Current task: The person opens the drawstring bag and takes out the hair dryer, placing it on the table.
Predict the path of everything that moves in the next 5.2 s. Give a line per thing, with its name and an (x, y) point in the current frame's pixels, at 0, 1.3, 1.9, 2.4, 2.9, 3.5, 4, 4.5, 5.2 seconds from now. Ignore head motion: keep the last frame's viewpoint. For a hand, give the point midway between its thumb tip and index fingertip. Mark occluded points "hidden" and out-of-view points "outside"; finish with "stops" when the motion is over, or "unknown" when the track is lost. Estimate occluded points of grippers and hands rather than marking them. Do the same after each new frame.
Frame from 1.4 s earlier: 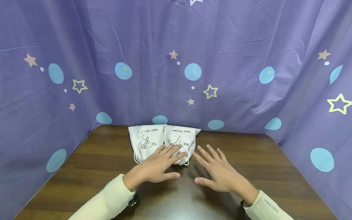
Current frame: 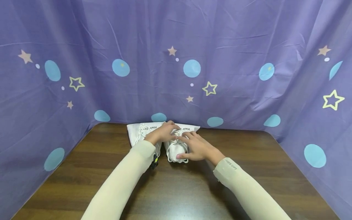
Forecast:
white drawstring hair dryer bag: (179, 141) (181, 143) (184, 148) (187, 151) (191, 153) (194, 156) (194, 151) (192, 144) (194, 137)
left hand: (175, 133) (177, 135) (180, 139) (183, 143) (186, 146) (189, 148) (189, 143) (188, 128) (188, 133)
right hand: (172, 147) (175, 151) (180, 158) (186, 163) (192, 168) (197, 171) (195, 159) (193, 145) (192, 132)

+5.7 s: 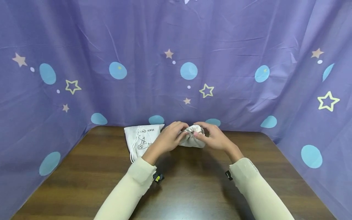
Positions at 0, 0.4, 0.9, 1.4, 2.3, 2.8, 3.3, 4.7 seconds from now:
left hand: (184, 131) (184, 129) (184, 125) (182, 125) (181, 128) (178, 126) (182, 127) (178, 126)

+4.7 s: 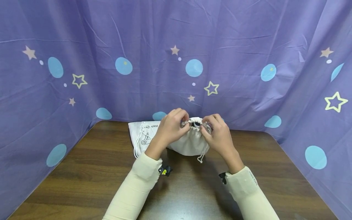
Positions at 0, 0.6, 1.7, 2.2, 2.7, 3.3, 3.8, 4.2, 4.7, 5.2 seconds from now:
white hair dryer with black cord: hidden (197, 124) (197, 125) (197, 124) (197, 125) (197, 128) (196, 130) (197, 132) stops
left hand: (183, 122) (182, 122) (177, 123) (176, 123) (174, 122) (173, 122) (171, 124) (169, 124) stops
right hand: (199, 124) (201, 123) (206, 126) (207, 125) (207, 127) (205, 124) (206, 125) (208, 126) stops

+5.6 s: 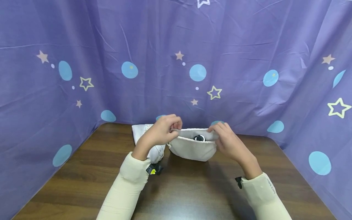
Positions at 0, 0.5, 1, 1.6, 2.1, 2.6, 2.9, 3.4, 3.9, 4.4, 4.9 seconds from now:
white drawstring hair dryer bag: (193, 146) (194, 151) (193, 147) (196, 148) (196, 148) (195, 148) (195, 148) (195, 150) (195, 151) (196, 152) (196, 154)
white hair dryer with black cord: (199, 138) (200, 142) (201, 153) (202, 161) (202, 162) (202, 162) (200, 164) (203, 166) (208, 162) (215, 160) (221, 158)
left hand: (173, 131) (175, 139) (180, 145) (183, 153) (183, 153) (183, 153) (182, 153) (179, 149) (171, 152) (171, 148) (165, 147)
right hand: (211, 135) (211, 142) (211, 146) (209, 151) (207, 156) (197, 163) (192, 167) (198, 169) (203, 163) (213, 157) (217, 160)

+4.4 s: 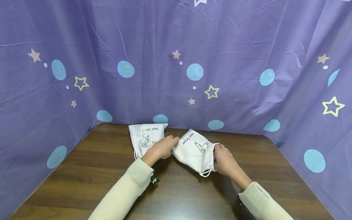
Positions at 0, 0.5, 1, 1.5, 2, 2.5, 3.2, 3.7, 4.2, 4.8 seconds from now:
white hair dryer with black cord: (212, 159) (219, 157) (220, 156) (220, 154) (225, 156) stops
left hand: (168, 148) (163, 147) (170, 156) (166, 151) (163, 149) (174, 157) (175, 151) (171, 152) (182, 148) (193, 142)
right hand: (211, 157) (215, 159) (217, 157) (218, 155) (223, 156) (223, 156) (227, 156) stops

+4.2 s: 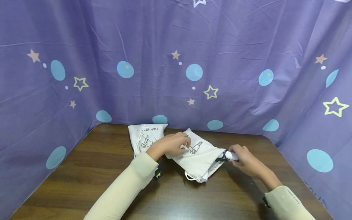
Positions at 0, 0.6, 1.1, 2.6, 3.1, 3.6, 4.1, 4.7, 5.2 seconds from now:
white drawstring hair dryer bag: (196, 155) (196, 158) (197, 159) (194, 157) (194, 156) (191, 154) (192, 156) (188, 153) (187, 155)
left hand: (181, 148) (192, 142) (191, 141) (191, 141) (190, 141) (187, 140) (192, 148) (196, 177) (195, 176)
right hand: (226, 157) (226, 157) (227, 157) (233, 156) (237, 155) (245, 154) (246, 156) stops

